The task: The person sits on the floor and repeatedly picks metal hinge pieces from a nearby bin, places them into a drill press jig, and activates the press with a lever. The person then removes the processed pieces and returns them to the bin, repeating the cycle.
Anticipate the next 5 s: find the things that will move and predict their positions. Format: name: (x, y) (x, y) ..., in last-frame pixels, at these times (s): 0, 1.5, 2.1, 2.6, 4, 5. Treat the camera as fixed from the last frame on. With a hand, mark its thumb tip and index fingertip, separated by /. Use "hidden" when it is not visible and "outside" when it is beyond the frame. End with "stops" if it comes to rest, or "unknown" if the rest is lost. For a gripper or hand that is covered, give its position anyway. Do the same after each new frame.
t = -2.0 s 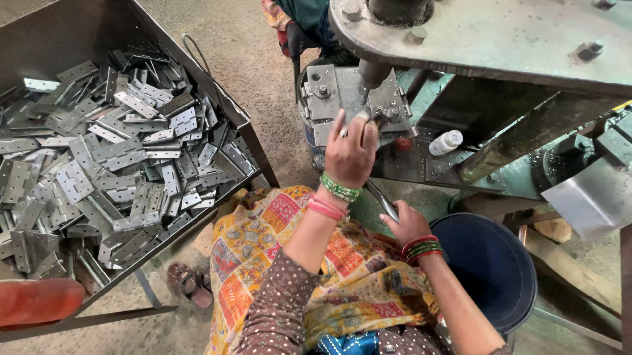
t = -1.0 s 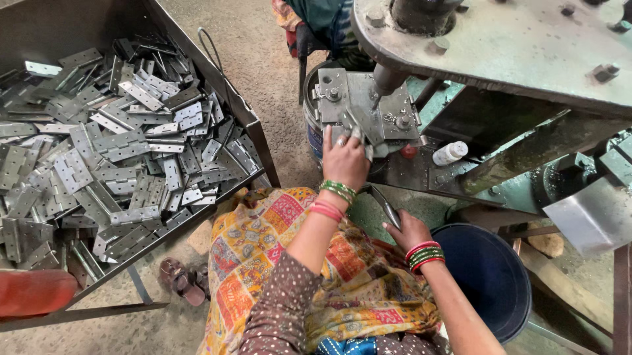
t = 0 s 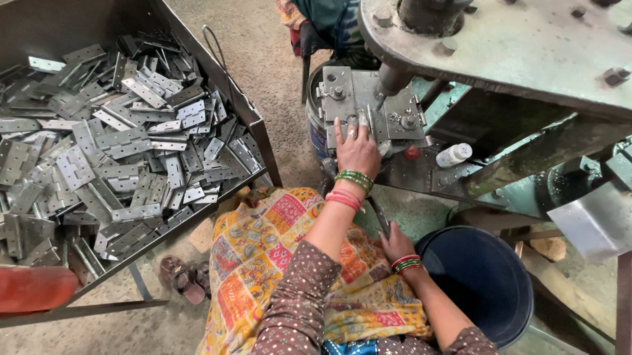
metal press lever handle: (381, 219) (386, 218) (383, 211) (379, 213) (391, 202) (391, 207)
steel hinge: (369, 120) (369, 110) (365, 95) (364, 88) stops
steel hinge: hidden hidden hidden hidden (181, 163) (370, 141)
left hand: (375, 145)/(366, 135) (369, 142)/(367, 142) (367, 127)/(365, 128) (368, 129)/(366, 129) (175, 171)/(168, 164) (366, 163)/(358, 145)
right hand: (377, 233)/(388, 228) (385, 233)/(397, 227) (383, 226)/(394, 224) (377, 227)/(388, 222) (398, 210)/(399, 221) (392, 221)/(404, 226)

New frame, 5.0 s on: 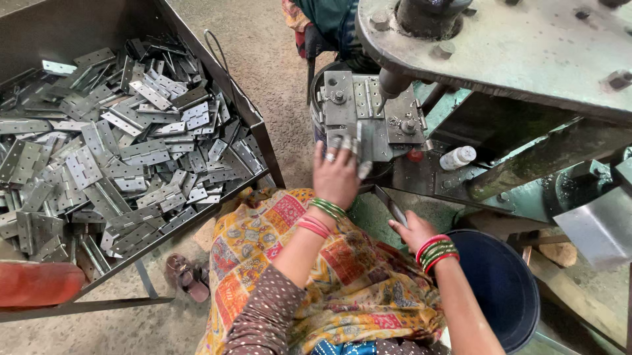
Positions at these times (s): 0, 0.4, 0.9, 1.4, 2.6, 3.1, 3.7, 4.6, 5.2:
metal press lever handle: (393, 208) (393, 208) (388, 217) (384, 221) (384, 218) (386, 219) (386, 214) (387, 215) (391, 214)
steel hinge: (367, 141) (370, 125) (369, 122) (369, 115) (368, 104) (366, 105) (365, 90) (366, 97) (384, 156)
left hand: (363, 164)/(355, 145) (370, 147)/(365, 135) (373, 144)/(367, 133) (370, 143)/(367, 140) (365, 131)/(363, 130) (364, 130)/(363, 128) (362, 116)/(361, 119) (360, 125)/(359, 129) (382, 153)/(381, 147)
right hand: (393, 223)/(406, 228) (390, 223)/(407, 219) (387, 231)/(398, 226) (382, 237)/(394, 234) (383, 234)/(394, 229) (386, 234)/(396, 232) (385, 229)/(396, 225) (387, 229)/(399, 231) (401, 214)/(408, 212)

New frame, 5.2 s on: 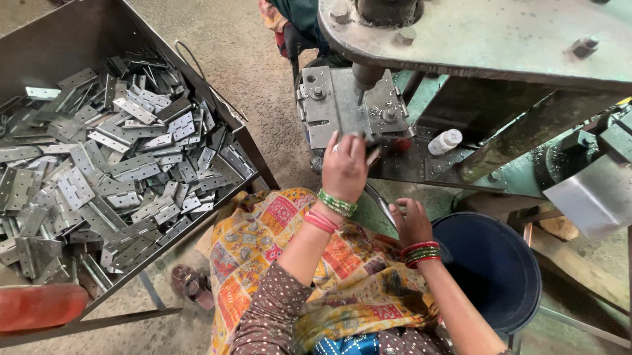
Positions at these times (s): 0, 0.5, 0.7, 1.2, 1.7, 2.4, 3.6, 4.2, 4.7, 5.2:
metal press lever handle: (384, 206) (381, 200) (381, 203) (385, 203) (387, 203) (387, 204) (385, 210) (383, 208) (381, 207) (395, 198)
steel hinge: (367, 150) (345, 122) (345, 125) (352, 121) (358, 120) (356, 114) (353, 102) (348, 95) (349, 87) (348, 85)
left hand: (365, 147)/(363, 140) (340, 126)/(326, 110) (350, 142)/(336, 127) (357, 144)/(352, 137) (358, 145)/(354, 140) (359, 138)/(354, 137) (351, 134)/(350, 131) (350, 126)/(348, 127) (351, 124)/(351, 122) (225, 169)/(209, 159)
right hand: (393, 205)/(401, 202) (385, 210)/(397, 209) (385, 211)/(397, 208) (382, 217)/(398, 218) (383, 217)/(398, 217) (386, 225)/(399, 222) (384, 226)/(396, 222) (382, 221)/(393, 219) (382, 222)/(391, 215) (394, 216)/(412, 215)

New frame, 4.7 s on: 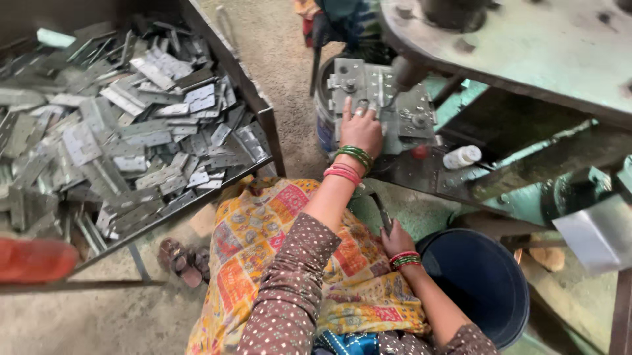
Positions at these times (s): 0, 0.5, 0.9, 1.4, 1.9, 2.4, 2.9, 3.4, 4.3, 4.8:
metal press lever handle: (383, 214) (401, 207) (398, 205) (395, 206) (393, 212) (390, 214) (390, 213) (383, 220) (391, 211) (385, 221)
steel hinge: hidden hidden hidden (220, 136) (313, 107) (386, 141) (382, 126) (382, 122) (381, 107) (380, 109)
left hand: (378, 126)/(377, 125) (239, 149)/(224, 136) (228, 151)/(221, 140) (211, 142)/(213, 139) (296, 115)/(298, 99) (381, 164)/(378, 150) (378, 149)/(374, 142) (378, 146)/(374, 141) (376, 135)/(374, 132) (379, 135)/(374, 131)
right hand: (381, 229)/(391, 223) (398, 224)/(415, 226) (395, 224)/(409, 228) (393, 226)/(406, 228) (389, 231)/(405, 231) (385, 235)/(400, 231) (386, 231)/(400, 232) (379, 233)/(388, 231) (387, 234)/(402, 233) (383, 235)/(393, 232)

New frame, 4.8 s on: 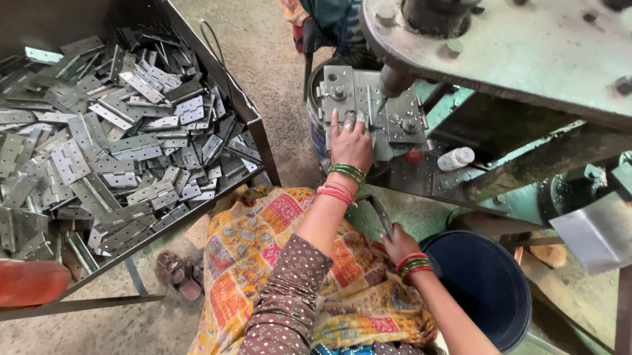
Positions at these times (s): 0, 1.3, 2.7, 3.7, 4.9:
steel hinge: (369, 106) (383, 145) (370, 124) (371, 112) (369, 104)
left hand: (370, 132)/(365, 128) (391, 149)/(384, 142) (370, 142)/(365, 130) (368, 137)/(366, 132) (366, 137)/(365, 132)
right hand: (382, 232)/(392, 228) (392, 216)/(402, 212) (382, 226)/(395, 223) (377, 230)/(388, 228) (379, 227)/(389, 225)

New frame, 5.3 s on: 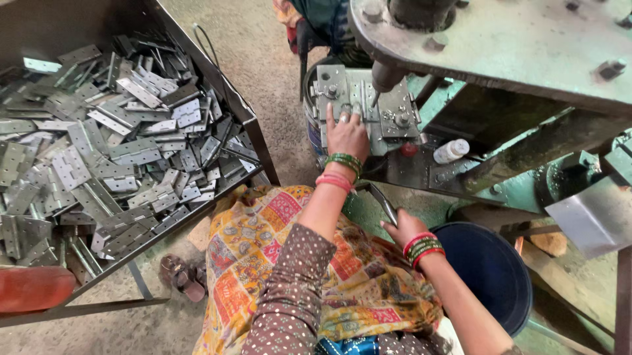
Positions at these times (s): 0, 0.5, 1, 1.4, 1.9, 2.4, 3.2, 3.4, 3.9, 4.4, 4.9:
steel hinge: (362, 100) (361, 98) (360, 91) stops
steel hinge: hidden hidden hidden hidden hidden (229, 153) (346, 125) (354, 127) (382, 161) (366, 131) (365, 119)
left hand: (360, 132)/(358, 131) (358, 124)/(357, 124) (356, 116)/(356, 120) (360, 116)/(361, 116) (251, 148)/(239, 135) (232, 154)/(229, 149) (339, 153)/(344, 133) (351, 144)/(356, 128) (385, 187)/(386, 167) (364, 150)/(361, 138) (368, 138)/(362, 134)

